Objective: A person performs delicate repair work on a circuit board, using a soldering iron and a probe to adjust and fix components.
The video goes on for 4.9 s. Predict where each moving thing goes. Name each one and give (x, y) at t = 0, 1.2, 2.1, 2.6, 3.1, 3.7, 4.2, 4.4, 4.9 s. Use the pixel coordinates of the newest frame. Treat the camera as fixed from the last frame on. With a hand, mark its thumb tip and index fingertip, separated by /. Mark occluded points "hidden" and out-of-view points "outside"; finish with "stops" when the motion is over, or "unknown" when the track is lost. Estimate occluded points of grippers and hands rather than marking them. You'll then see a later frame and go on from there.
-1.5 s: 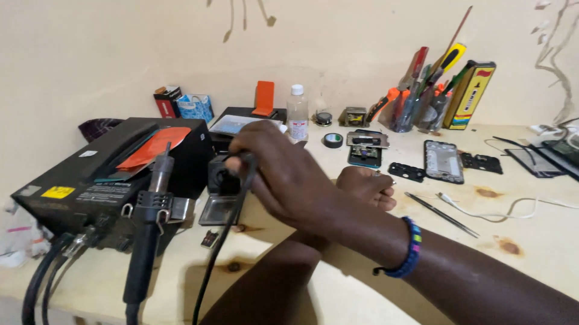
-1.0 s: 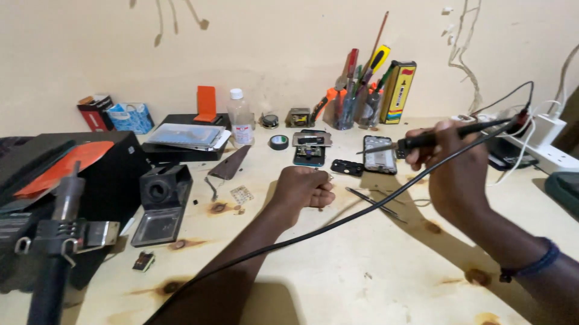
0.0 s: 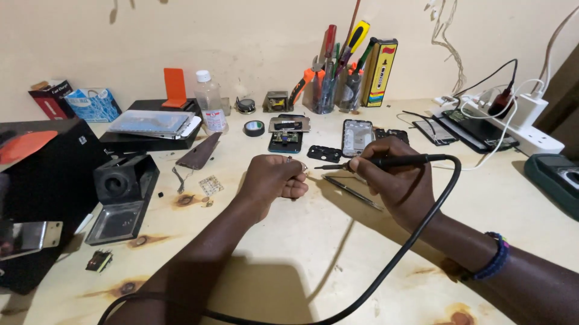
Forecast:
black soldering iron: (380, 162) (371, 167) (372, 164) (368, 169) (367, 175) (367, 176) (367, 175) (367, 175) (379, 163)
right hand: (352, 162)/(361, 158) (345, 163)/(348, 161) (350, 161)/(350, 158) (343, 166)/(346, 162) (343, 173)/(345, 166) (341, 175)/(344, 165) (342, 172)/(345, 164) (341, 175)/(344, 166) (351, 159)/(354, 155)

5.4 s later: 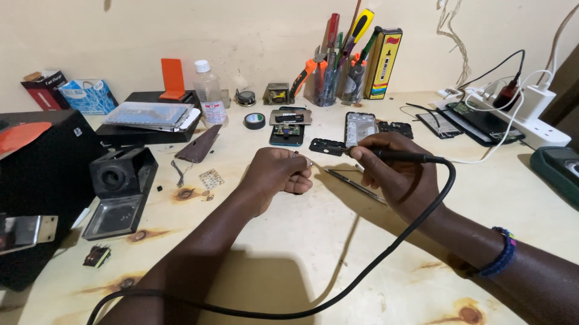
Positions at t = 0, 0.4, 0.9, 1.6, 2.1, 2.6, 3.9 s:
black soldering iron: (384, 155) (382, 156) (377, 161) (371, 166) (371, 167) (377, 163) (386, 153)
small black flex cable: (310, 162) (311, 164) (312, 166) (312, 167) (311, 167) (311, 166) (313, 195)
left hand: (306, 165)/(310, 168) (308, 163)/(312, 169) (307, 165)/(311, 170) (306, 166)/(311, 171) (308, 166)/(312, 172) (306, 166)/(311, 170) (305, 183)/(311, 200)
right hand: (355, 150)/(358, 144) (353, 152)/(355, 148) (348, 158)/(352, 154) (345, 166)/(349, 159) (343, 168)/(347, 160) (348, 161)/(352, 156) (353, 148)/(358, 145)

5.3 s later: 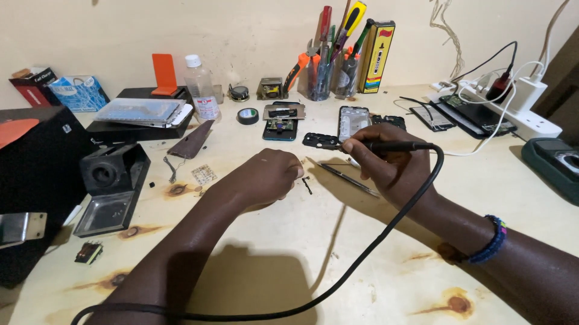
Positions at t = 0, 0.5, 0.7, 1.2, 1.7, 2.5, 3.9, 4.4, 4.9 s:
black soldering iron: (380, 146) (289, 33) outside (40, 180) (55, 198) (65, 199) stops
roll of black tape: (248, 116) (248, 116) (248, 116) (248, 116) (248, 116) (238, 118) (303, 122) stops
left hand: (292, 167)/(296, 180) (295, 153)/(294, 161) (289, 155)/(291, 167) (282, 147)/(281, 166) (250, 140)/(254, 154) (228, 136)/(239, 147) (301, 137)/(299, 118) (306, 140)/(300, 120) (305, 142)/(300, 126)
right hand: (344, 141)/(351, 138) (265, 35)/(281, 40) outside/(143, 1) (64, 171)/(69, 162) (124, 179)/(103, 161) (252, 118)/(251, 116) (310, 134)/(304, 137) (317, 131)/(317, 119) (315, 135)/(315, 129)

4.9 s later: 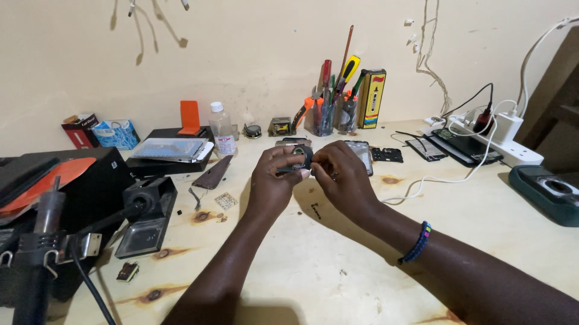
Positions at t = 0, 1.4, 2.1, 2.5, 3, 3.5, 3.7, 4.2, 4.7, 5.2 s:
roll of black tape: (303, 157) (301, 158) (307, 164) (303, 155) (304, 163) (297, 162) (303, 171) (306, 167) (305, 168) (303, 181)
left hand: (306, 171)/(302, 157) (304, 171)/(301, 160) (313, 177)/(313, 167) (307, 168)/(303, 160) (310, 174)/(308, 164) (302, 170)/(298, 149) (305, 172)/(307, 160) stops
right hand: (315, 165)/(314, 160) (320, 163)/(320, 158) (322, 166)/(323, 166) (321, 168)/(320, 169) (319, 164)/(320, 163) (317, 168)/(316, 169) (318, 165)/(318, 165) (314, 177)/(309, 159) (312, 170)/(310, 162) (307, 172)/(306, 169)

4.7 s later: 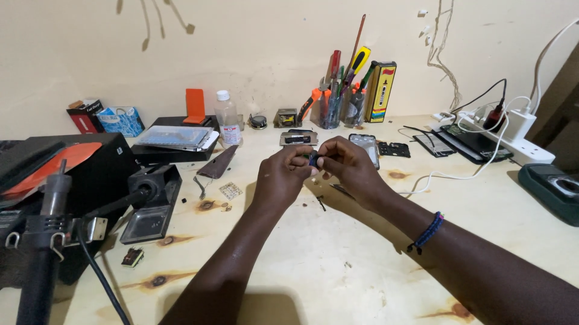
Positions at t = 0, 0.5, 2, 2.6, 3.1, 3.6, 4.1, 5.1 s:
roll of black tape: (312, 160) (310, 173) (300, 180) (302, 183) (303, 183) (302, 178) (287, 172) (273, 172)
small metal scissors: hidden hidden hidden hidden (363, 72) (350, 127) (325, 209) (293, 239)
green-handled brush: (367, 76) (367, 76) (354, 71) (344, 100) (334, 128) stops
left hand: (315, 170)/(310, 149) (310, 160)/(311, 151) (298, 159)/(303, 158) (300, 163)/(305, 161) (303, 162)/(306, 160) (302, 159)/(302, 155) (286, 156)/(290, 153) (270, 152)/(273, 152)
right hand: (319, 162)/(317, 154) (314, 164)/(313, 161) (361, 93)/(357, 93) (359, 86)/(366, 83) (374, 67)/(373, 68) (346, 122)/(348, 105) (310, 217)/(317, 214) (306, 253)/(309, 243)

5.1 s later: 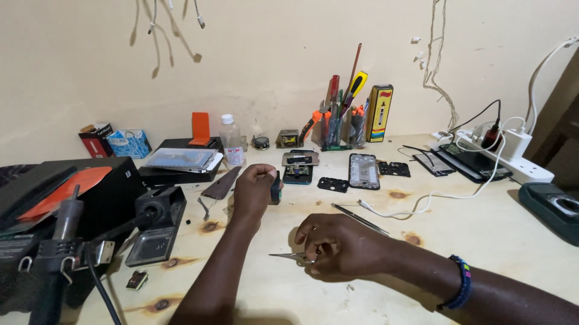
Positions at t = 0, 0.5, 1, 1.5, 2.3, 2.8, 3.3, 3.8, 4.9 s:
roll of black tape: (276, 190) (281, 191) (285, 193) (292, 192) (293, 194) (291, 199) (295, 200) stops
small metal scissors: (296, 257) (297, 270) (291, 272) (295, 265) (320, 186) (322, 193) (320, 196) stops
left hand: (273, 171)/(276, 171) (277, 171)/(280, 172) (282, 174)/(286, 176) (288, 173)/(292, 173) (294, 173)/(296, 170) (295, 177)/(297, 176) (299, 181)/(306, 181) (302, 183)/(309, 181) (302, 186)/(309, 183)
right hand: (309, 271)/(312, 261) (313, 259)/(295, 254) (299, 263)/(296, 263) (318, 273)/(309, 261) (331, 183)/(322, 187) (330, 215)/(320, 192) (339, 212)/(323, 198) (337, 213)/(322, 199) (334, 214)/(319, 200)

